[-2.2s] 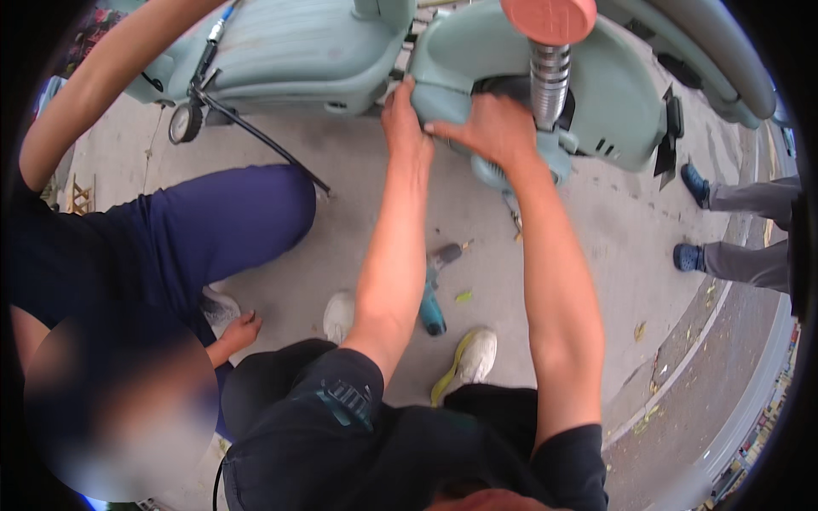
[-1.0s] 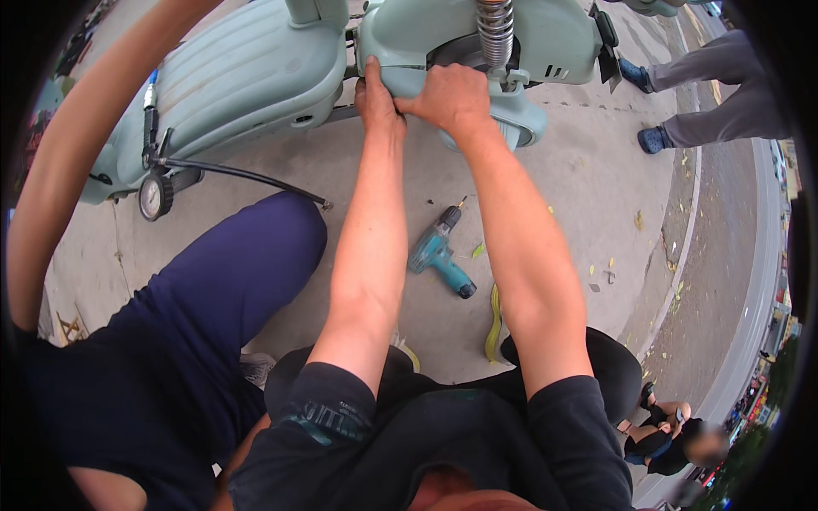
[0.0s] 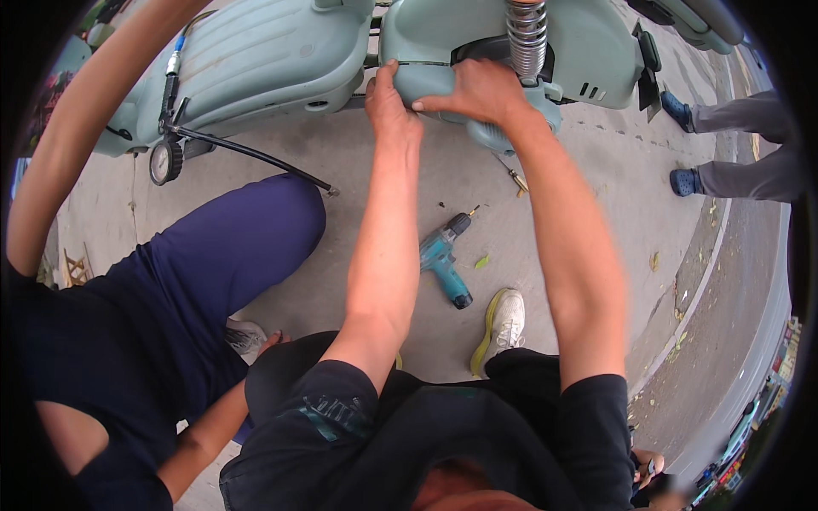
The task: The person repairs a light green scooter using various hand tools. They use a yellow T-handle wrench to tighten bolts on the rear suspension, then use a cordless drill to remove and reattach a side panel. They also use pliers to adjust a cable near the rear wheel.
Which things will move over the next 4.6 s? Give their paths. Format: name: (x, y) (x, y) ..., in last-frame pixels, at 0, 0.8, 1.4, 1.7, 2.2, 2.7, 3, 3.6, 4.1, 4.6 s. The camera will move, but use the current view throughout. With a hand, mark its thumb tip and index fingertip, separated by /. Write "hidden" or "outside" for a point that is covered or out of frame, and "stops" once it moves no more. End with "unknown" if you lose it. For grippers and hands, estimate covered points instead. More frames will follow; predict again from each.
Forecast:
light green scooter side panel: (486, 112) (500, 115) (504, 119) (510, 113) (497, 113) (487, 110) (481, 115) (492, 109) (499, 109) (492, 108)
left hand: (390, 61)/(390, 65) (395, 48)/(410, 53) (403, 52)/(407, 66) (406, 42)/(398, 60) (419, 54)/(415, 69) (416, 56)/(397, 74) (415, 57)/(394, 72) (402, 58)/(396, 73) (408, 57)/(407, 73) (414, 59)/(406, 73)
right hand: (421, 108)/(467, 89) (416, 104)/(457, 92) (420, 108)/(465, 96) (415, 98)/(464, 87) (414, 103)/(459, 92) (415, 108)/(451, 92) (407, 103)/(445, 91) (412, 103)/(447, 85) (418, 111)/(456, 90) (415, 106)/(438, 89)

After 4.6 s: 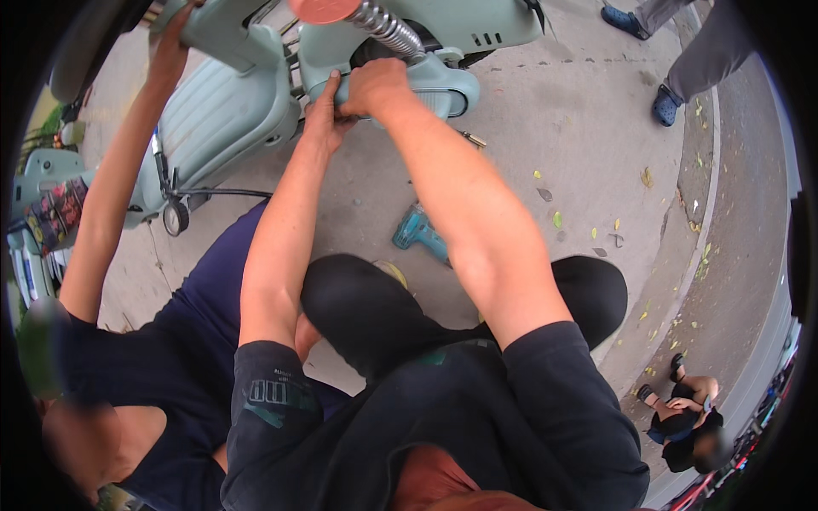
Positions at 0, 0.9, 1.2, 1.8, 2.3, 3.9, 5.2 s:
light green scooter side panel: (412, 89) (411, 100) (425, 91) (443, 65) (390, 71) (416, 94) hidden
left hand: (335, 75)/(340, 86) (309, 84)/(318, 94) (311, 86)/(326, 96) (319, 73)/(332, 77) (342, 77)/(345, 84) (450, 128)/(461, 153) unknown
right hand: (346, 113)/(363, 91) (465, 88)/(448, 98) (458, 84)/(454, 87) (436, 63)/(468, 56) (449, 142)/(461, 132) (453, 147)/(459, 146) (670, 42)/(670, 55)

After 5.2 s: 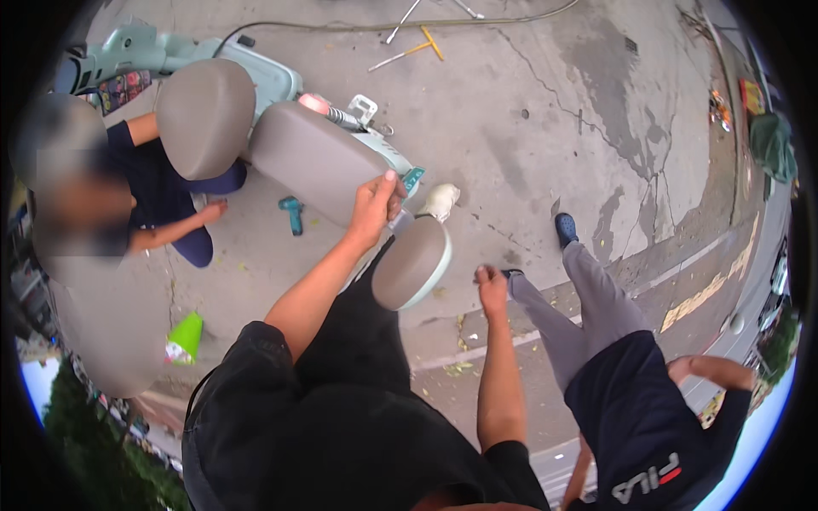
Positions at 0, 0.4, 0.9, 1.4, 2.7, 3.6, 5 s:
yellow T-handle wrench: (414, 50) (414, 50) (414, 50) (414, 50) (509, 161) (492, 159) (408, 99)
silver T-handle socket wrench: (465, 8) (465, 8) (465, 8) (448, 3) (446, 134) hidden hidden
left hand: (383, 173)/(395, 199) (396, 170)/(407, 192) (397, 181)/(405, 193) (460, 75)/(455, 80) (506, 159)/(512, 157) (482, 157)/(483, 159) (409, 100)/(394, 106)
right hand: (473, 272)/(473, 275) (544, 183)/(547, 188) (534, 61)/(539, 66) (478, 20)/(479, 15) (461, 113)/(459, 115) (513, 18)/(513, 15) outside

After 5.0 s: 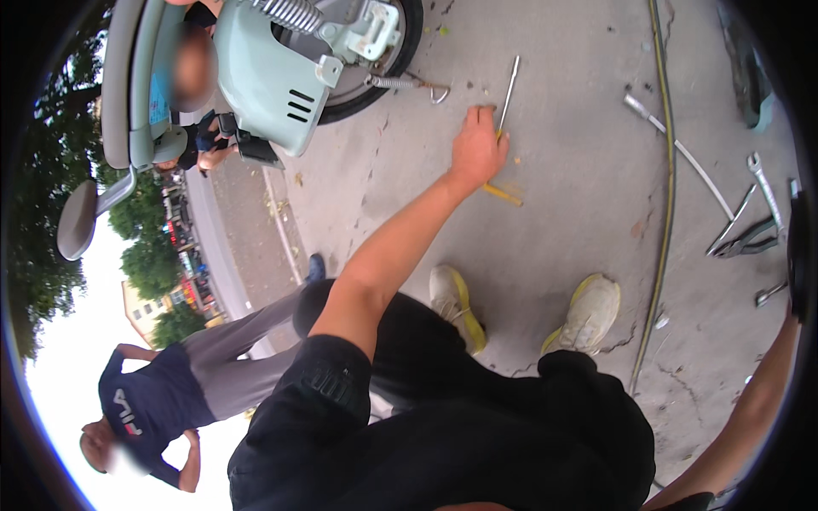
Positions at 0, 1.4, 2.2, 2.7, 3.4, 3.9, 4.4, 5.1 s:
yellow T-handle wrench: (500, 133) (509, 165) stops
chrome cross lug wrench: (780, 289) (527, 101) (531, 104) (539, 146) (506, 146) (528, 143) (501, 108) (500, 85)
left hand: (503, 136)/(490, 107) (469, 140)/(468, 96) (500, 153)/(489, 116) (541, 167)/(545, 192) (475, 117)/(513, 162) (503, 126)/(531, 166) (464, 96)/(499, 138) (465, 106)/(482, 131)
right hand: (784, 267)/(785, 266) (469, 116)/(500, 127) (468, 108)/(520, 100) (528, 136)/(541, 175) (505, 114)/(498, 162) (513, 123)/(515, 162) (483, 94)/(485, 126) (481, 75)/(487, 107)

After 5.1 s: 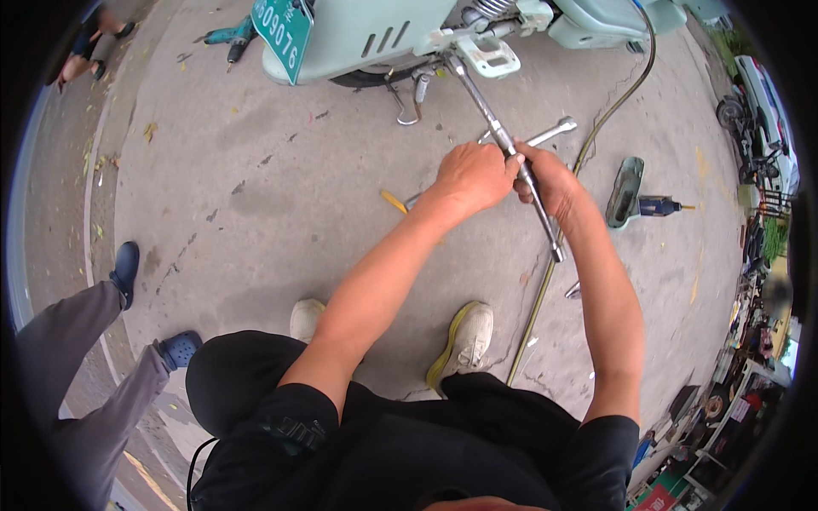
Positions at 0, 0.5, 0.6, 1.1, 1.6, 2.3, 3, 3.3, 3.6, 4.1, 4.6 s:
chrome cross lug wrench: (510, 151) (507, 146) (515, 150) (534, 199) (511, 170) (488, 153) (474, 164) (469, 163) (486, 162) (504, 145) (506, 143)
left hand: (519, 158)/(494, 176) (422, 77)/(424, 78) (450, 120)/(444, 106) (516, 227)/(517, 202) (498, 191)/(482, 184) (475, 167)/(457, 154) (436, 186)/(409, 190) (425, 191)/(404, 195) (433, 198)/(422, 198) (562, 223)/(553, 218) (554, 202)/(563, 222)
right hand: (515, 140)/(509, 163) (512, 135)/(497, 154) (523, 136)/(505, 156) (535, 180)/(533, 204) (536, 193)/(546, 203) (498, 144)/(488, 171) (544, 127)/(531, 126) (536, 127)/(532, 128) (569, 112)/(567, 118) (567, 61)/(545, 93) (579, 90)/(582, 101)

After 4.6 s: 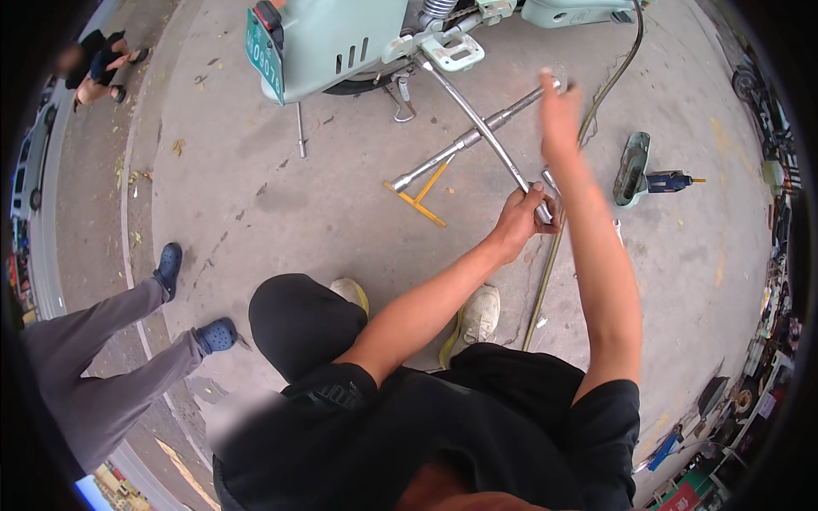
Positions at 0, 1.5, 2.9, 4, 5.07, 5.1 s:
chrome cross lug wrench: (484, 129) (480, 136) (467, 129) (474, 139) (481, 143) (490, 129)
left hand: (539, 181)/(550, 200) (530, 188)/(529, 197) (495, 153)/(492, 167) (287, 73)/(327, 78) (409, 58)/(440, 56) (411, 54)/(443, 52)
right hand: (545, 68)/(558, 79) (376, 269)/(372, 251) (471, 222)/(475, 203) (494, 212)/(490, 191) (526, 194)/(531, 169) (527, 192)/(532, 166)

